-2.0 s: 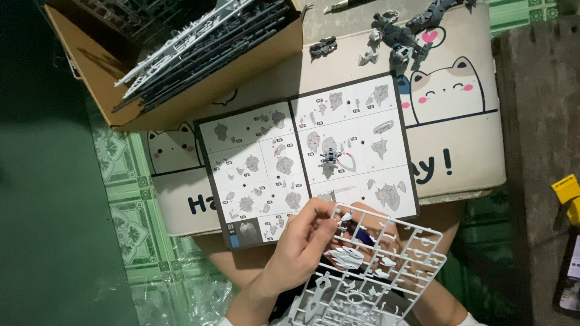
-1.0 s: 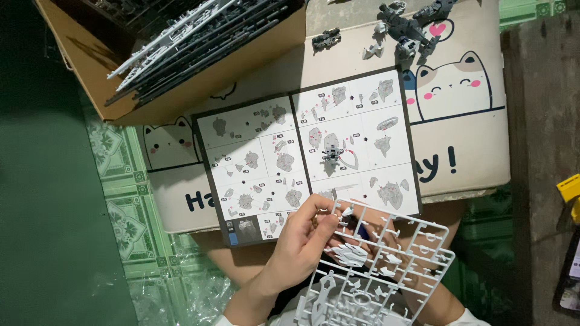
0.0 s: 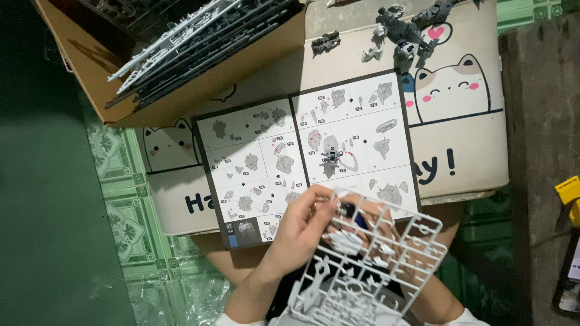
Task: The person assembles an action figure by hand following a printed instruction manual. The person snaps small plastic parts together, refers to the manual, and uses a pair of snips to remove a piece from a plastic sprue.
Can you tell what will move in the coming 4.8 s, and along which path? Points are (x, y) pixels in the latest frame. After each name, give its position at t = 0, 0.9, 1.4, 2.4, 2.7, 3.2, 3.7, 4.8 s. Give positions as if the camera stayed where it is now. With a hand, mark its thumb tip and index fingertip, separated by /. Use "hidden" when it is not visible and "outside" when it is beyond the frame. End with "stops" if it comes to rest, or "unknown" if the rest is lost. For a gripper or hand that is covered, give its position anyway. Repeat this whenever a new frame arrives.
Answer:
white plastic sprue: (364, 263) (287, 272) (296, 304) (282, 284) (277, 276) (280, 260) (277, 229) (223, 205)
blue-handled snips: (357, 218) (377, 227) (357, 252) (352, 241) (350, 231) (355, 221) (373, 192) (401, 260)
left hand: (335, 204)/(341, 206) (282, 227)/(293, 229) (330, 260)/(320, 277) (328, 241)/(311, 258) (329, 232)/(309, 254) (323, 211)/(299, 230) (310, 179)/(317, 184) (324, 197)/(325, 184)
right hand: (335, 220)/(330, 192) (373, 226)/(361, 222) (352, 263)/(332, 243) (347, 248)/(333, 224) (345, 237)/(337, 225) (342, 229)/(335, 208) (362, 194)/(346, 189) (392, 269)/(382, 225)

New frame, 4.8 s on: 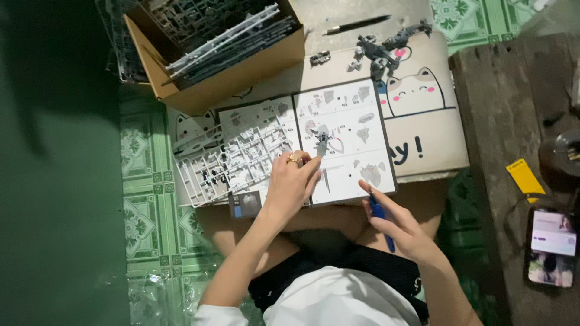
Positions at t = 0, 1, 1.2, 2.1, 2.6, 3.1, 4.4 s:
blue-handled snips: (379, 216) (374, 253) (375, 254) (397, 250) (374, 239) (366, 240) (367, 259)
left hand: (318, 172)/(318, 162) (345, 250)/(348, 244) (347, 252)/(349, 246) (340, 250)/(345, 235) (347, 253)/(340, 244) (341, 255)/(342, 247) (337, 265)/(334, 262)
right hand: (371, 222)/(364, 189) (374, 263)/(371, 220) (375, 267)/(372, 223) (381, 247)/(378, 216) (358, 246)/(352, 241) (346, 249)/(360, 260) (357, 270)/(363, 225)

